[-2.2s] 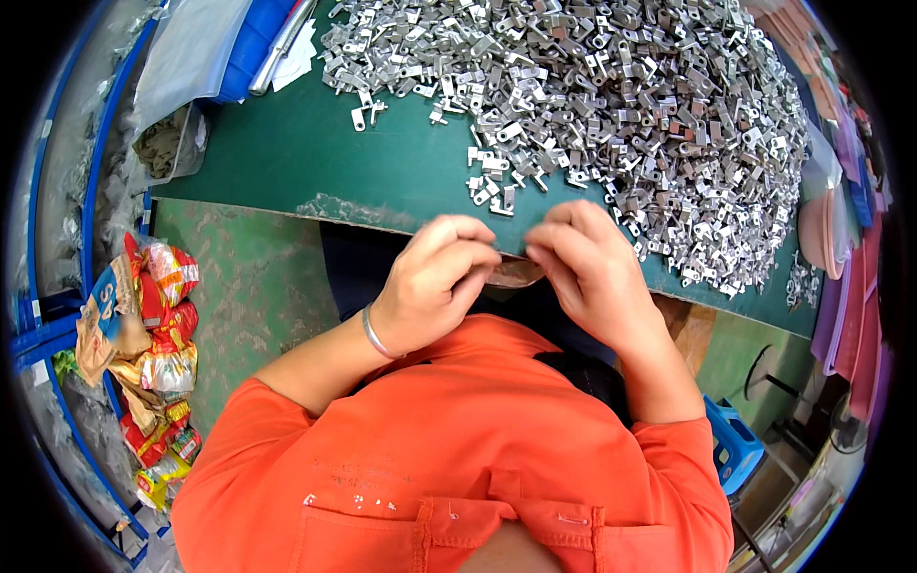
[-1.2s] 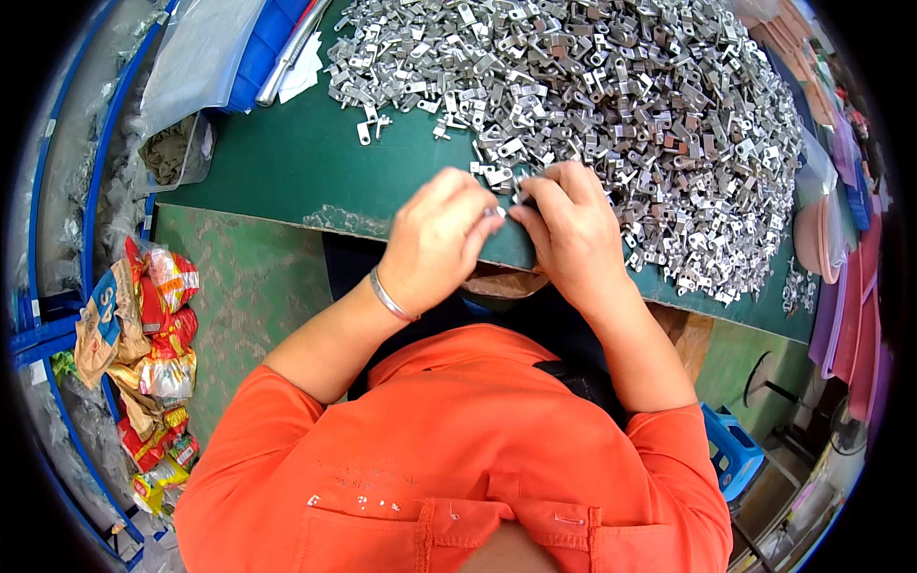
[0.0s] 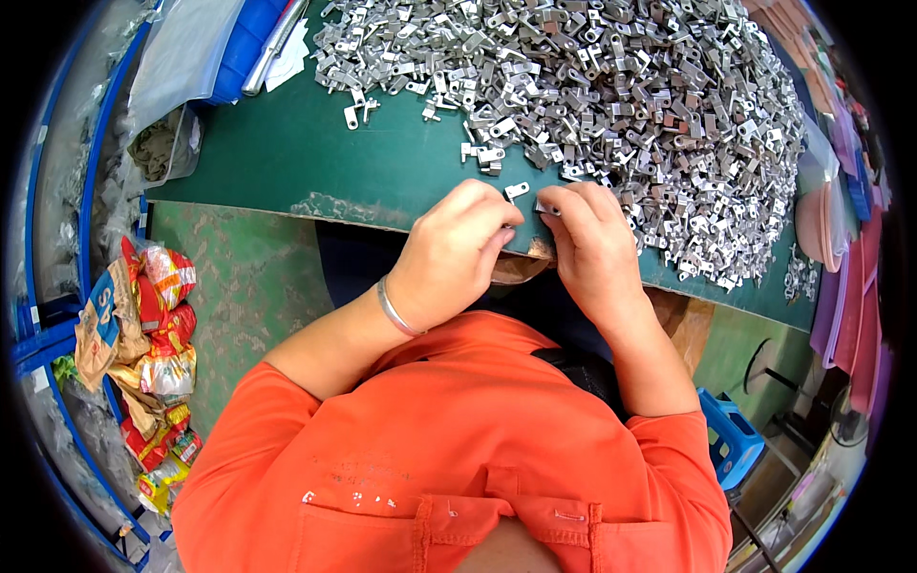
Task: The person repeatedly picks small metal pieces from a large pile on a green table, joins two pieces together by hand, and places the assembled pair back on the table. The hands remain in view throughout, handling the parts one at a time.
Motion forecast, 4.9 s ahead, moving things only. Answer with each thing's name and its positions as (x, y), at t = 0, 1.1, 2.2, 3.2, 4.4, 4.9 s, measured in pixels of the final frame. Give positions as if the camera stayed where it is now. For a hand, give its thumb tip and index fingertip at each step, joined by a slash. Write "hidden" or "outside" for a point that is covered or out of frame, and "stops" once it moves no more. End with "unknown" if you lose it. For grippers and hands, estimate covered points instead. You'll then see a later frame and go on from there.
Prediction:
small silver metal bracket: (516, 191) (516, 191) (502, 268) hidden hidden hidden
small silver metal bracket: hidden hidden hidden hidden (488, 192) (502, 240)
left hand: (510, 236)/(514, 217) (483, 272)/(489, 253) (484, 259)/(492, 261) (482, 226)/(491, 192) (473, 194)/(480, 181) (489, 241)/(500, 225)
right hand: (553, 216)/(547, 193) (533, 266)/(534, 234) (551, 225)/(550, 204) (566, 230)/(562, 207) (523, 273)/(522, 255) (550, 248)/(547, 232)

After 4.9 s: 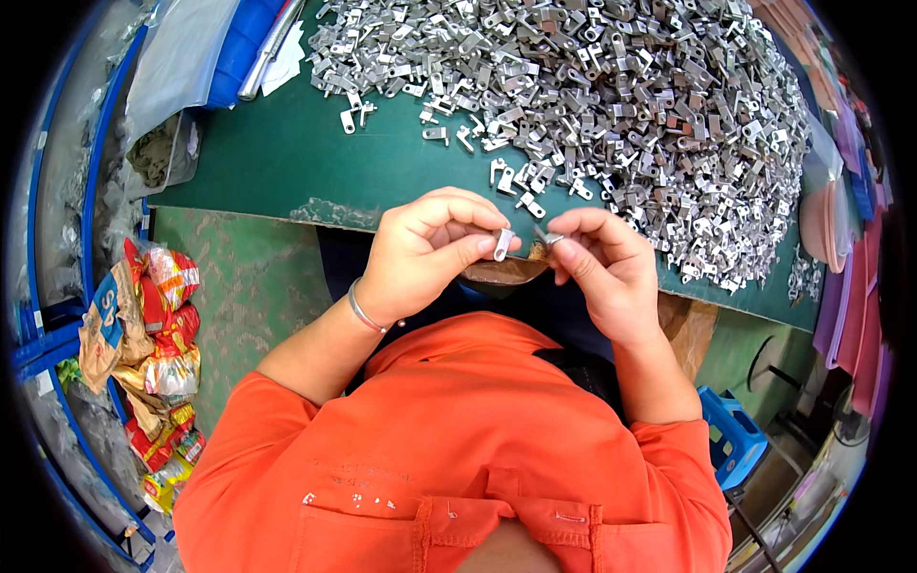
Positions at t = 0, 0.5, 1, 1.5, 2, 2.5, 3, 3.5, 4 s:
small silver metal bracket: (506, 180) (511, 182) (519, 231) hidden hidden hidden hidden hidden hidden
small silver metal bracket: (530, 205) (532, 214) (546, 239) hidden hidden hidden hidden hidden hidden
left hand: (490, 244)/(501, 228) (498, 196)/(509, 180) (499, 215)/(505, 218) (497, 205)/(501, 180) (496, 211)/(503, 196) (491, 213)/(502, 195) (483, 218)/(493, 201) (477, 230)/(482, 209) (495, 245)/(496, 209)
right hand: (552, 252)/(549, 235) (538, 220)/(538, 205) (559, 242)/(550, 222) (543, 212)/(543, 186) (556, 234)/(575, 192) (572, 228)/(584, 201) (598, 221)/(599, 207) (567, 234)/(568, 213) (553, 224)/(560, 211)

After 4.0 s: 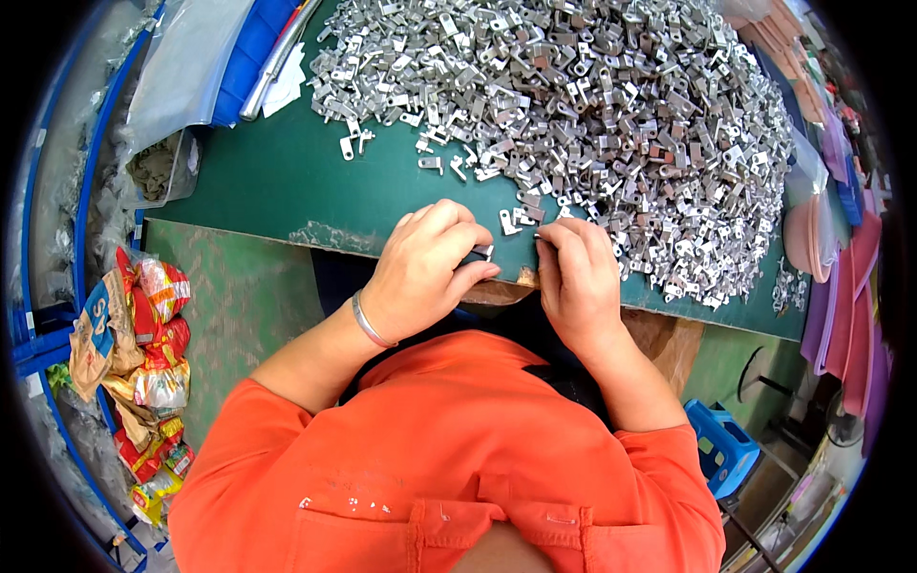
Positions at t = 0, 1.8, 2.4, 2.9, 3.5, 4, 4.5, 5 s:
handful of silver metal brackets: hidden (516, 260) (502, 241) (464, 292) hidden hidden hidden hidden
left hand: (485, 269)/(487, 236) (522, 282)/(527, 231) (478, 296)/(497, 314) (464, 253)/(491, 255) (473, 256)/(477, 225) (466, 231)/(475, 213) (479, 222)/(486, 193) (485, 219)/(490, 198)
right hand: (541, 250)/(547, 237) (569, 230)/(576, 223) (562, 248)/(552, 231) (469, 261)/(446, 232) (569, 242)/(567, 218) (566, 278)/(571, 261) (554, 222)/(560, 216) (559, 245)/(566, 227)

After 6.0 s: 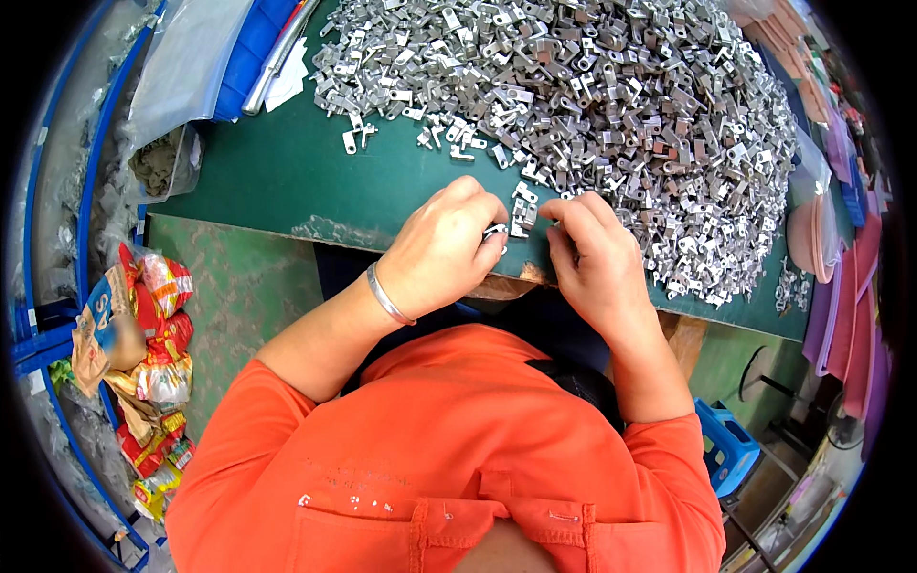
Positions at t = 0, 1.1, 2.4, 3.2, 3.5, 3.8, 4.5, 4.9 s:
left hand: (498, 233)/(495, 220) (450, 211)/(468, 207) (499, 259)/(519, 249) (515, 237)/(508, 227) (508, 247)/(507, 238) (492, 228)/(501, 214) (459, 231)/(471, 219) (480, 256)/(523, 285)
right hand: (555, 232)/(547, 212) (822, 110)/(818, 112) (612, 262)/(603, 246) (591, 225)/(584, 233) (549, 217)/(557, 223) (539, 216)/(548, 220) (534, 205)/(542, 209) (488, 308)/(483, 291)

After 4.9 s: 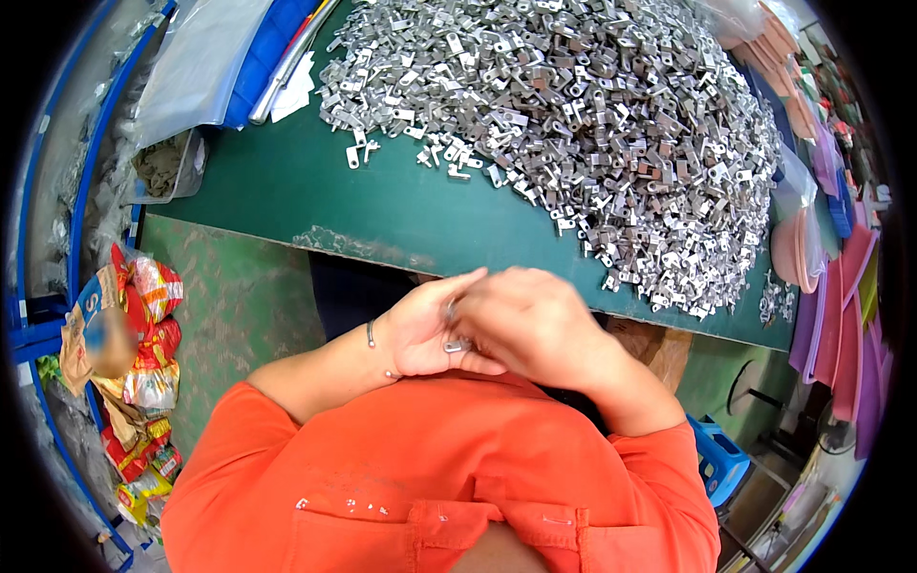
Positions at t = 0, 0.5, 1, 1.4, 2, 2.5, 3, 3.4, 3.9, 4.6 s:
left hand: (473, 269)/(514, 297) (494, 307)/(493, 301) (492, 250)/(495, 223) (498, 257)/(495, 249) (484, 230)/(486, 228) (488, 220)/(488, 213) (473, 218)/(487, 230) (474, 230)/(490, 249) (465, 178)/(453, 161) (498, 213)/(496, 210)
right hand: (481, 317)/(477, 301) (440, 191)/(425, 156) (573, 246)/(580, 229) (552, 265)/(553, 252) (537, 239)/(547, 235) (604, 236)/(600, 226) (561, 260)/(556, 240) (567, 228)/(558, 223) (521, 235)/(536, 240) (532, 234)/(535, 228)

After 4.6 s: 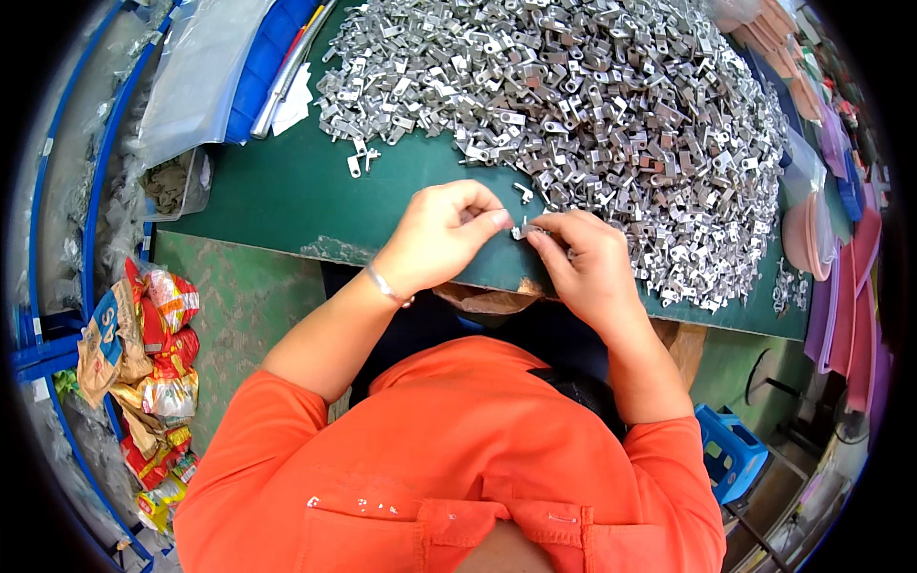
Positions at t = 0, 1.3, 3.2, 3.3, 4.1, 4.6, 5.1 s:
left hand: (502, 214)/(500, 212) (490, 232)/(490, 228) (429, 319)/(429, 285) (412, 283)/(400, 244) (460, 271)/(466, 246) (480, 233)/(474, 204) (480, 234)/(479, 220)
right hand: (537, 234)/(540, 228) (638, 218)/(606, 221) (400, 212)/(390, 179) (419, 224)/(406, 191) (535, 273)/(538, 248) (512, 248)/(519, 232) (533, 242)/(533, 226)

